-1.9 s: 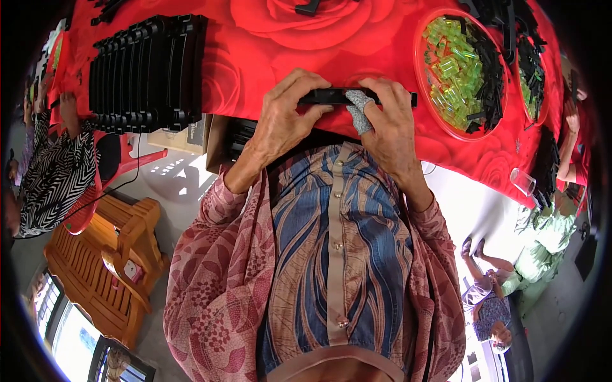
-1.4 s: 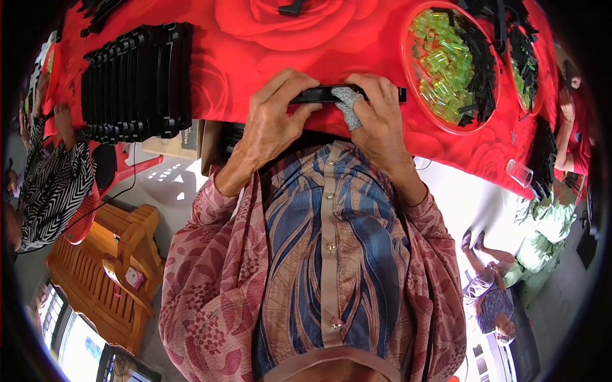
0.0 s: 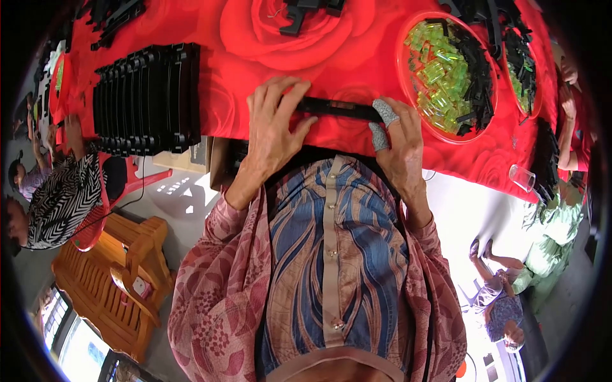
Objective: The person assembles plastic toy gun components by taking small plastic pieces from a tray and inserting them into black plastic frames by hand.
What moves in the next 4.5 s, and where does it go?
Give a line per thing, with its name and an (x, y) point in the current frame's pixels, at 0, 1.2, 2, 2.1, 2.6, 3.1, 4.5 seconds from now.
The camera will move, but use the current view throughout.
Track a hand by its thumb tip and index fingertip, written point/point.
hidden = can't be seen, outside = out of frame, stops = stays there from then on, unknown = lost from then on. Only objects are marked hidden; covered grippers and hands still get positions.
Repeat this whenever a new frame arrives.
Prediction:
left hand: (310, 119)/(308, 84) (314, 119)/(322, 96) (314, 118)/(321, 96) (315, 119)/(322, 96) (317, 121)/(322, 98) (317, 120)/(323, 97) (399, 86)/(387, 55)
right hand: (379, 128)/(382, 104) (365, 138)/(374, 131) (483, 131)/(496, 121) (478, 130)/(489, 119) (475, 126)/(480, 114) (479, 125)/(485, 115) (467, 59)/(460, 39)

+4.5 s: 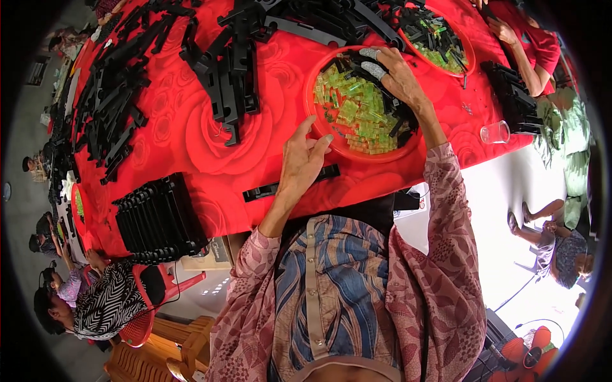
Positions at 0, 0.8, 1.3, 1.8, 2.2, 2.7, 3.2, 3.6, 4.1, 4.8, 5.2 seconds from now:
left hand: (329, 139)/(313, 117) (329, 136)/(314, 115) (329, 135)/(315, 114) (329, 134)/(314, 114) (331, 138)/(314, 117) (331, 140)/(316, 118) (331, 139)/(314, 115) (331, 141)/(315, 117) (315, 142)/(300, 122) (312, 145)/(301, 128) (292, 143)/(283, 127)
right hand: (382, 72)/(364, 59) (375, 73)/(363, 58) (367, 81)/(361, 67) (368, 83)/(362, 69) (371, 81)/(367, 65) (359, 89)/(341, 73) (369, 75)/(364, 64) (370, 67)/(363, 54) (353, 77)/(341, 69) (365, 74)/(352, 66) (341, 89)/(334, 80)

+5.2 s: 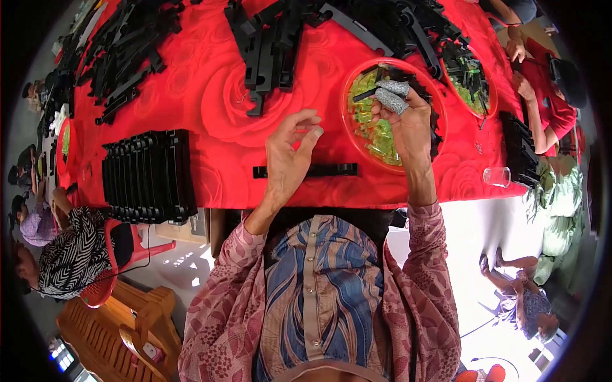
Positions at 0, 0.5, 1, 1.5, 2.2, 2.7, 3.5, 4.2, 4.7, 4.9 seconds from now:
long black plastic frame: (306, 171) (306, 171) (306, 171) (306, 171) (306, 170) (304, 176) (310, 183) (307, 160) (312, 154) (311, 156)
small thin black plastic strip: (366, 95) (323, 135) (318, 142) (320, 141) (357, 156) (334, 170) (328, 181) (323, 190) (324, 183) (323, 184)
left hand: (319, 132)/(314, 114) (314, 141)/(313, 131) (310, 149)/(309, 141) (311, 145)/(312, 138) (280, 178)/(271, 152) (283, 196)/(281, 175) (293, 201)/(296, 192) (314, 187)/(305, 167) (318, 181)/(311, 166) (316, 180)/(311, 167)
right hand: (383, 95)/(379, 85) (334, 142)/(336, 120) (328, 150)/(334, 136) (330, 147)/(336, 134) (368, 163)/(371, 155) (344, 174)/(348, 168) (326, 196)/(329, 188) (329, 191)/(331, 185) (330, 185)/(332, 181) (328, 187)/(332, 180)

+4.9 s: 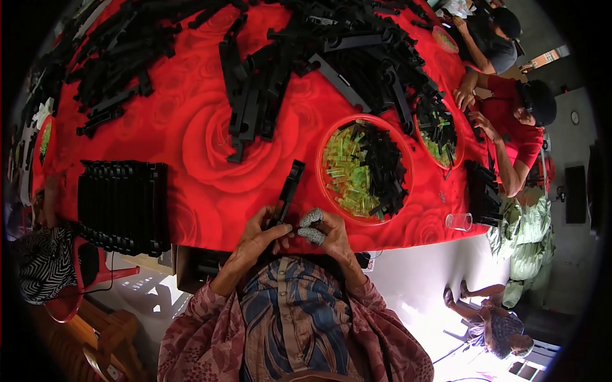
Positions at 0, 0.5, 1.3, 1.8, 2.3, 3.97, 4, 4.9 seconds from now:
long black plastic frame: (284, 202) (286, 202) (282, 202) (282, 205) (278, 204) (281, 226) stops
left hand: (289, 226)/(284, 213) (289, 229)/(285, 213) (288, 230)/(282, 214) (292, 226)/(284, 209) (289, 228)/(284, 209) (274, 240)/(280, 225) (274, 240)/(280, 225) (271, 245)/(282, 232)
right hand: (300, 232)/(303, 226) (298, 233)/(302, 225) (295, 229)/(299, 222) (303, 230)/(307, 221) (302, 233)/(308, 219) (296, 210)/(292, 208) (295, 210)/(292, 208) (297, 216)/(298, 213)

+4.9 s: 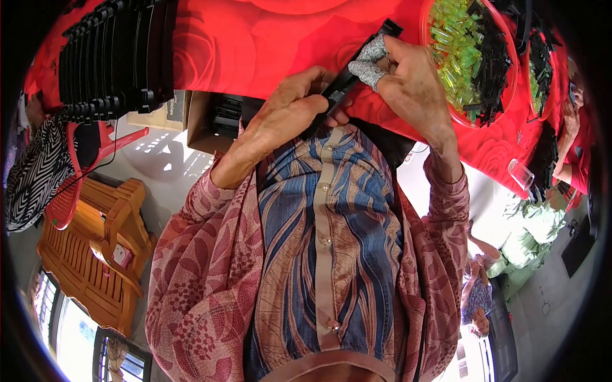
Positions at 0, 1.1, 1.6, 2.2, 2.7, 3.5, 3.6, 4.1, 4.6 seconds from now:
long black plastic frame: (346, 79) (348, 77) (347, 72) (357, 64) (362, 67) (360, 49) (359, 50) (373, 51) (375, 45)
left hand: (323, 101)/(341, 86) (337, 88)/(331, 95) (336, 87)/(331, 97) (338, 84)/(330, 84) (347, 81)/(347, 76) (354, 60)/(354, 63) (354, 59)/(355, 60) (368, 64)/(369, 38) (364, 58)/(364, 39)
right hand: (373, 70)/(373, 66) (371, 73)/(374, 68) (379, 47)/(384, 41) (387, 47)/(405, 24) (374, 60)/(415, 24) (364, 53)/(395, 26) (365, 54)/(394, 22) (385, 61)/(375, 40) (381, 57)/(382, 31)

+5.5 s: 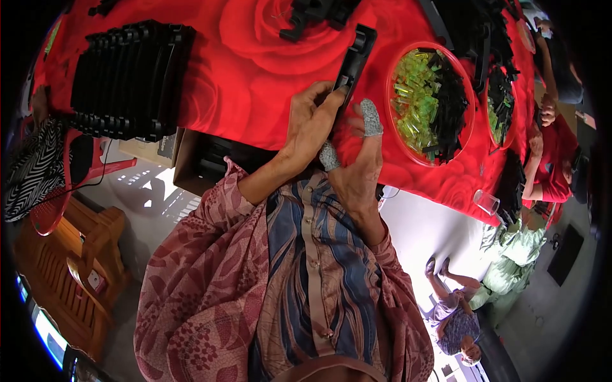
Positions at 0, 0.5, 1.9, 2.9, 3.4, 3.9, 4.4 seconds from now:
long black plastic frame: (342, 90) (345, 102) (339, 105) (338, 105) (335, 102) (336, 105) (327, 120)
left hand: (343, 91)/(346, 95) (345, 100)/(341, 96) (309, 98)/(294, 75) (313, 88)/(315, 59) (315, 92)/(314, 63) (321, 97)/(320, 63) (305, 120)/(302, 80)
right hand: (321, 144)/(356, 109) (331, 171)/(354, 130) (347, 159)/(361, 136) (338, 137)/(345, 127) (336, 138)/(342, 126) (337, 133)/(341, 118) (334, 141)/(351, 111)

